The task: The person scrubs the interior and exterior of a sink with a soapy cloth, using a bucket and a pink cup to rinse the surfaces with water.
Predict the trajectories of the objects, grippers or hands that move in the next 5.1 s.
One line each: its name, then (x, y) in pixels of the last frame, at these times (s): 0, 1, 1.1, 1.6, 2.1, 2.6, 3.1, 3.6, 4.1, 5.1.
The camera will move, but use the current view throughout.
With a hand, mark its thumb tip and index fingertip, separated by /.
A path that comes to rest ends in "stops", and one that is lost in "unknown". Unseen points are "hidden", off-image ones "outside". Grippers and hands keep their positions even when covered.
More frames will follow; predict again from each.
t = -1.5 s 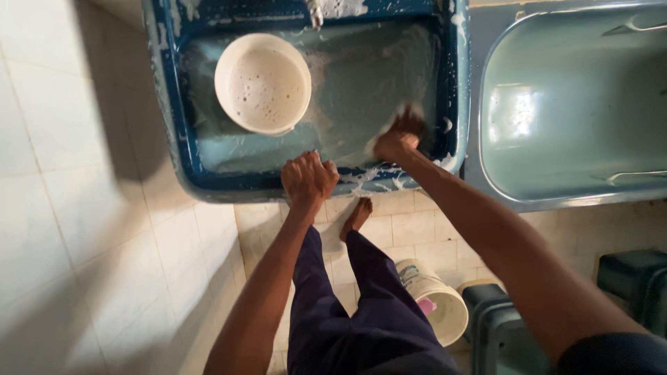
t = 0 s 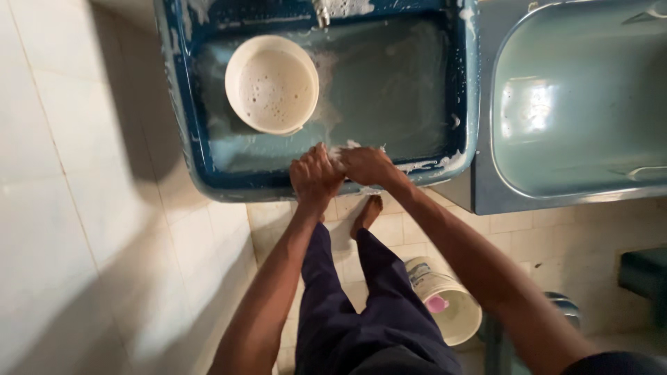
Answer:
white soapy cloth: (344, 156) (386, 158) (360, 155) (363, 139) (351, 144) (382, 35) (365, 27) (396, 24) (421, 16) (401, 17)
left hand: (334, 159)/(319, 144) (335, 162)/(324, 154) (338, 160)/(324, 160) (358, 143)/(360, 124) (364, 130)/(349, 137) (375, 46)/(392, 32) (350, 43)/(371, 41) (367, 35)/(380, 35) (394, 36)/(415, 30) (382, 39)/(399, 30)
right hand: (344, 167)/(344, 164) (368, 161)/(374, 153) (346, 161)/(351, 156) (368, 139)/(360, 133) (412, 172)/(432, 157) (425, 150)/(449, 123) (363, 135)/(377, 125) (355, 133)/(364, 118) (351, 137)/(362, 121) (351, 134)/(361, 112)

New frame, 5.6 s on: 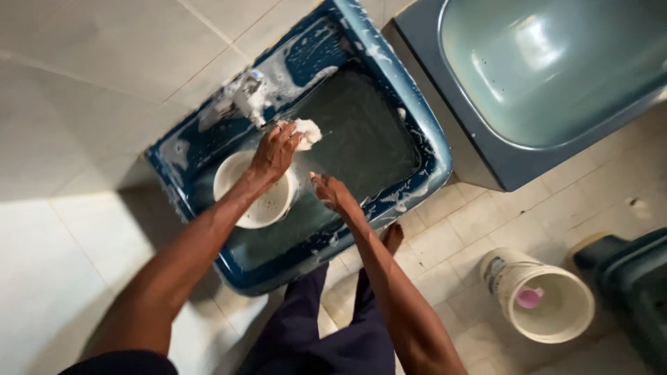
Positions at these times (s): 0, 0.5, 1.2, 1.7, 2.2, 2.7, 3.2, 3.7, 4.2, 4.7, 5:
small white plastic bucket: (254, 190) (259, 182) (332, 143) (346, 134) (339, 134) stops
white soapy cloth: (304, 133) (236, 181) (291, 166) (269, 144) (261, 160) (284, 149) (289, 151) (303, 138) (278, 135) (273, 144) (241, 194)
left hand: (296, 139)/(299, 131) (250, 189)/(231, 174) (285, 165)/(291, 163) (290, 162)/(276, 143) (275, 168)/(264, 160) (303, 165)/(300, 158) (307, 175)/(306, 162) (317, 167)/(318, 168) (305, 157)/(294, 140) (293, 160)/(291, 151) (256, 205)/(239, 189)
right hand: (312, 186)/(316, 182) (282, 194)/(291, 185) (358, 159)/(358, 142) (378, 142)/(385, 138) (368, 140)/(375, 139) (360, 141)/(367, 139) (362, 139)/(369, 106) (281, 194)/(263, 171) (271, 154)/(262, 124) (267, 168)/(258, 138) (263, 186)/(256, 162)

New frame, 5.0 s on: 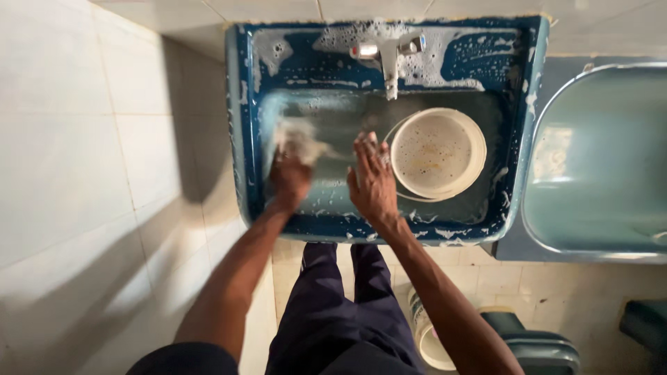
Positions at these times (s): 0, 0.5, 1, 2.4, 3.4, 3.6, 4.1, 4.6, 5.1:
white soapy cloth: (298, 142) (322, 169) (362, 156) (358, 205) (334, 230) (332, 233) (358, 226) (238, 193) (251, 47)
left hand: (307, 162)/(298, 135) (331, 182)/(329, 160) (369, 183)/(372, 159) (350, 220)/(344, 209) (346, 236)/(339, 219) (332, 238)/(329, 224) (373, 237)/(371, 226) (254, 192)/(230, 174) (251, 62)/(231, 46)
right hand: (352, 168)/(360, 141) (346, 192)/(347, 170) (365, 212)/(369, 188) (389, 231)/(390, 234) (394, 231)/(391, 230) (391, 230)/(390, 234) (393, 227)/(393, 224) (405, 236)/(407, 241) (407, 233)/(411, 240)

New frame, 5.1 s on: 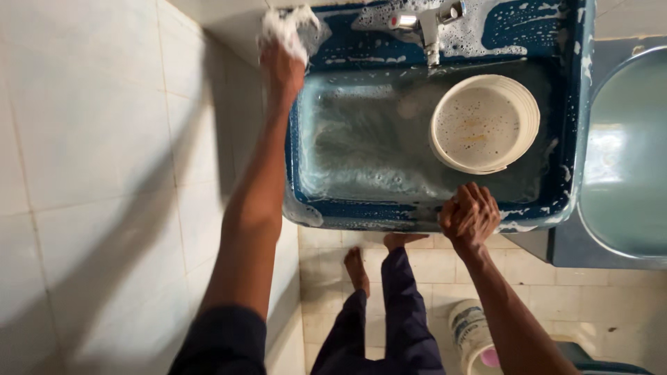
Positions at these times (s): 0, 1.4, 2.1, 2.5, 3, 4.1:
small white plastic bucket: (485, 124) (485, 124) (485, 124) (485, 124) (485, 120) outside
white soapy cloth: (291, 31) (334, 45) (414, 55) (509, 107) (487, 128) outside
left hand: (290, 45)/(272, 31) (333, 58)/(319, 37) (421, 70)/(413, 57) (509, 106)/(496, 92) (440, 136)/(428, 129) (509, 134)/(507, 133)
right hand: (456, 200)/(461, 207) (453, 202)/(457, 211) (464, 205)/(471, 200) (508, 164)/(514, 172) (499, 166)/(525, 162) outside

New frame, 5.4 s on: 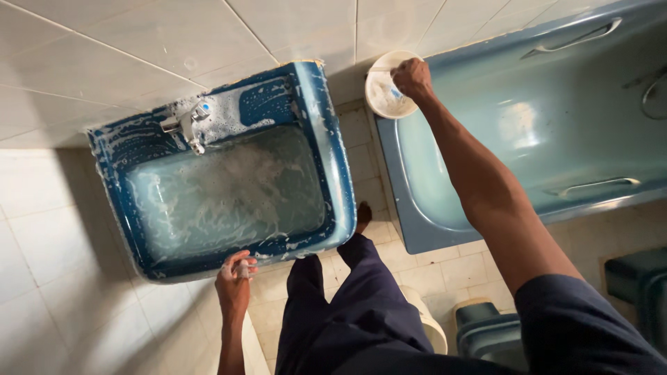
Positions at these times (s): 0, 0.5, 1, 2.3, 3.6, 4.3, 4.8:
white soapy cloth: (391, 95) (389, 94) (389, 88) (260, 149) (323, 142) (235, 115) (233, 94)
left hand: (244, 261)/(248, 252) (253, 253)/(256, 245) (347, 161)/(332, 128) (254, 140)/(252, 126) (335, 136)/(331, 120) (243, 123)/(237, 106) (261, 112)/(249, 88)
right hand: (391, 68)/(397, 75) (380, 117)/(380, 118) (380, 96)/(383, 81) (318, 204)/(322, 173) (314, 194)/(335, 183) (310, 194)/(337, 177) (308, 191)/(333, 172)

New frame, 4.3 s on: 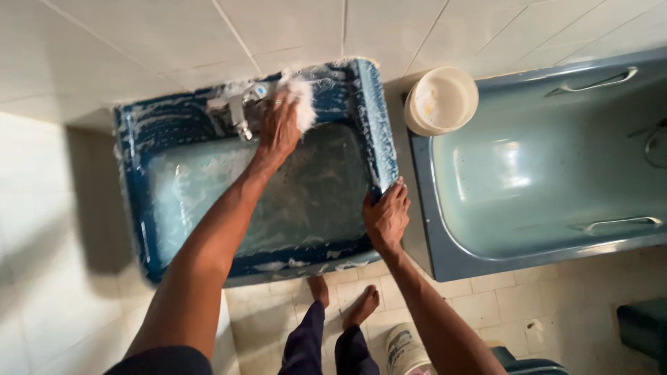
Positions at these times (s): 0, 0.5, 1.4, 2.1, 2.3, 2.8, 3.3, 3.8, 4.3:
white soapy cloth: (296, 104) (306, 78) (370, 122) (394, 189) (393, 197) (368, 129) (389, 222) (371, 142) (377, 241)
left hand: (301, 115)/(299, 95) (330, 101)/(323, 74) (384, 146)/(381, 116) (408, 218)/(411, 197) (394, 236)/(387, 208) (370, 246)/(341, 247) (351, 244)/(345, 244) (274, 251)/(268, 252) (272, 258)/(267, 264)
right hand: (369, 196)/(401, 179) (367, 193)/(398, 174) (369, 191)/(396, 170) (395, 205)/(396, 188) (383, 199)/(383, 178) (356, 135)/(384, 101) (374, 227)/(413, 214) (359, 153)/(390, 126) (361, 233)/(406, 248)

